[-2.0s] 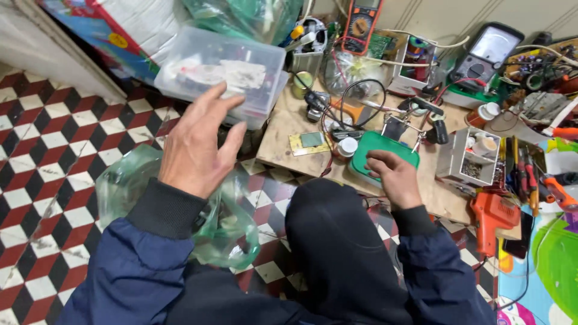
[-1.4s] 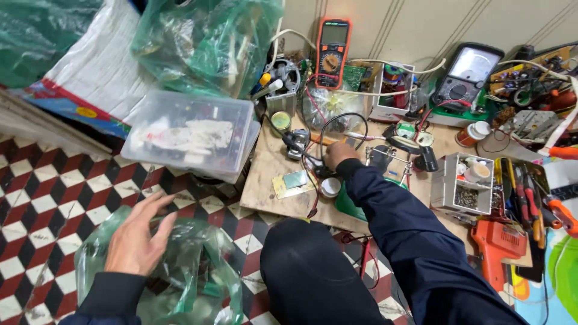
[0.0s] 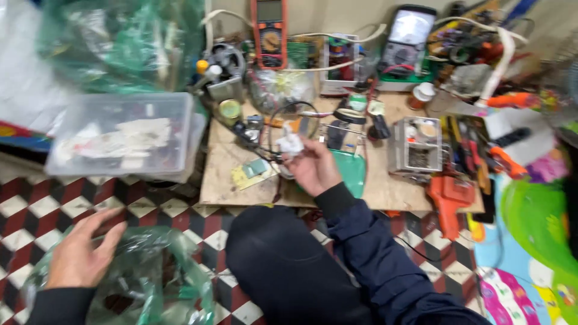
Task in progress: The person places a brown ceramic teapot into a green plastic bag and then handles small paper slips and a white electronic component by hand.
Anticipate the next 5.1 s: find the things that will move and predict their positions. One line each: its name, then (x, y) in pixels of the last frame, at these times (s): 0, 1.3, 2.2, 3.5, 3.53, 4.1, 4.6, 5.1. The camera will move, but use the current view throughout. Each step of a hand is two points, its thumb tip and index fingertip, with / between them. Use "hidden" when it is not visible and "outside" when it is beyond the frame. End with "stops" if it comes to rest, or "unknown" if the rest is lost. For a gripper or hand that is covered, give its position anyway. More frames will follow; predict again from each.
green plastic bag: (131, 275) (131, 275) (131, 275) (112, 320) (110, 316) (94, 273) (131, 279) (87, 278)
brown ceramic teapot: (126, 284) (126, 284) (126, 284) (126, 284) (126, 284) (124, 290) (122, 294) (76, 299)
crumpled white tissue: (290, 143) (273, 177) (289, 135) (285, 146) stops
left hand: (120, 233)/(115, 213) (260, 188)/(259, 175) outside/(114, 315) (71, 315)/(63, 316) (62, 310)/(56, 310) (95, 281)/(92, 278) (13, 305)/(6, 309) (22, 322)/(27, 306)
right hand: (307, 143)/(294, 136) (307, 170)/(288, 176) (286, 141)/(288, 138) outside/(132, 324) outside/(138, 322) (131, 305)/(134, 292) (107, 301)/(125, 273) (15, 304)/(51, 279)

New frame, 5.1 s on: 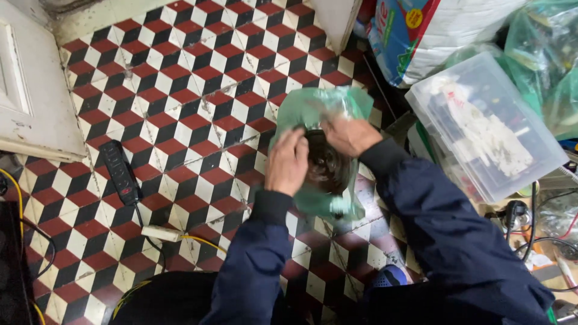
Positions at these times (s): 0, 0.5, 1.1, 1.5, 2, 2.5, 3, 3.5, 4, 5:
green plastic bag: (321, 149) (317, 148) (332, 153) (328, 159) (322, 156) (325, 154) (319, 155) (320, 156) (317, 153) (320, 157)
left hand: (303, 140)/(304, 130) (285, 118)/(284, 110) (311, 177)/(289, 157) (332, 185)/(298, 154) (336, 162)/(319, 147) (338, 162)/(319, 151) (334, 159)/(320, 144) (351, 172)/(322, 155) (338, 172)/(317, 143) (319, 163)/(314, 150)
right hand: (314, 128)/(325, 132) (334, 121)/(320, 113) (338, 235)/(344, 206) (350, 244)/(347, 221) (348, 218)/(355, 205) (344, 213)/(353, 201) (343, 216)/(352, 202) (343, 219)/(353, 203) (426, 243)/(438, 224) (534, 318)/(522, 319)

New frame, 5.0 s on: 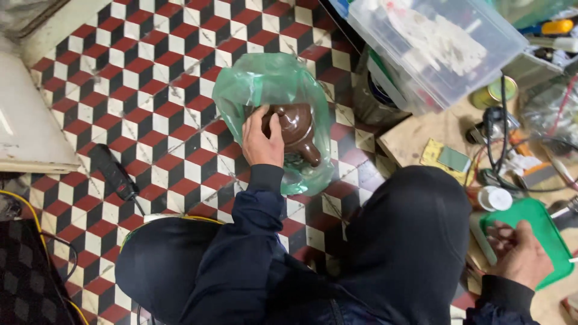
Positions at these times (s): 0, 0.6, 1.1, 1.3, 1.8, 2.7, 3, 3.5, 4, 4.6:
green plastic bag: (275, 113) (282, 91) (277, 96) (286, 94) (278, 97) (272, 79) (284, 75) (277, 83) stops
brown ceramic teapot: (287, 122) (285, 111) (283, 105) (284, 111) (285, 109) (297, 107) (305, 102) (295, 110) stops
white calendar page with purple 12: (483, 242) (464, 247) (446, 251) (446, 251) (446, 251) (446, 251) (446, 251) (446, 251) (414, 238) (418, 92)
left hand: (275, 119)/(267, 107) (245, 58)/(259, 56) (261, 96)/(256, 82) (257, 67)/(253, 56) (265, 96)/(257, 69) (294, 129)/(294, 104) (323, 159)/(331, 115) (386, 119)/(359, 118) (337, 147)/(332, 141) (383, 93)/(377, 86)
right hand: (526, 224)/(514, 227) (467, 166)/(461, 165) (302, 127)/(288, 95) (294, 99)/(272, 67) (289, 99)/(291, 87) (452, 189)/(443, 181) (471, 238)/(491, 225) (459, 264)/(458, 273) (410, 243)/(418, 244) (436, 105)/(436, 94)

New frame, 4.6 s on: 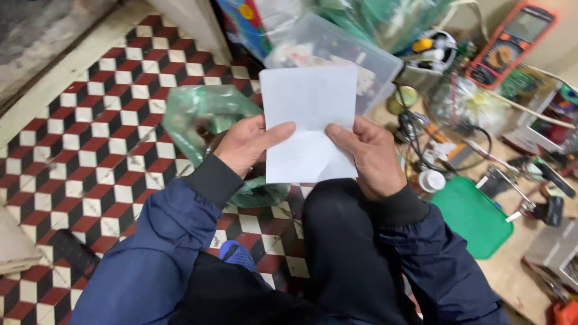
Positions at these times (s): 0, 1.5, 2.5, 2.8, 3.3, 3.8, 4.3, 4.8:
white calendar page with purple 12: (310, 124) (264, 126) (262, 118) (252, 113) (250, 126) (248, 126) (248, 127) (252, 122)
left hand: (290, 128)/(289, 123) (254, 122)/(255, 115) (256, 122)/(254, 114) (271, 141)/(248, 86) (223, 105)/(241, 108) (229, 105)/(241, 107) (227, 106)/(236, 108) (268, 119)/(244, 81)
right hand: (333, 129)/(333, 120) (275, 123)/(279, 117) (276, 126)/(285, 117) (277, 122)/(283, 113) (290, 94)/(292, 99) (259, 117)/(269, 97) (272, 108)/(273, 101) (274, 110)/(274, 110)

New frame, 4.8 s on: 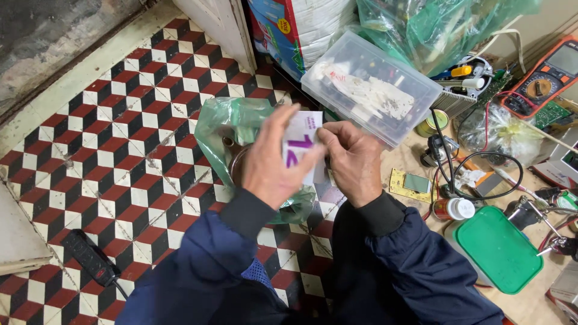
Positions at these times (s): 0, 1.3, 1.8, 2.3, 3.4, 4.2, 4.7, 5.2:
white calendar page with purple 12: (303, 144) (361, 134) (380, 153) (428, 123) (412, 141) (398, 146) (408, 135) (398, 144)
left hand: (318, 141)/(296, 100) (338, 159)/(374, 119) (380, 149)/(378, 132) (396, 129)/(428, 113) (383, 136)/(403, 131) (385, 141)/(383, 132) (381, 136)/(393, 134) (390, 144)/(389, 136)
right hand: (319, 131)/(318, 130) (398, 134)/(390, 133) (417, 151)/(414, 133) (487, 123)/(423, 119) (467, 127)/(431, 127) (408, 147)/(411, 136) (412, 141)/(408, 140) (403, 148)/(408, 137)

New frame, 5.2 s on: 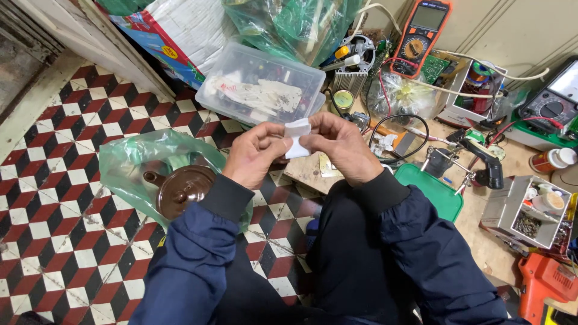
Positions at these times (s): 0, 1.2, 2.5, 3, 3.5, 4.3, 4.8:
white calendar page with purple 12: (297, 138) (300, 142) (300, 140) (297, 125) (296, 136) (297, 136) (290, 133)
left hand: (289, 141)/(288, 133) (293, 140)/(294, 130) (293, 133)/(292, 130) (289, 130)/(282, 120) (293, 142)/(292, 128) (292, 136)/(287, 122) (294, 137)/(285, 118)

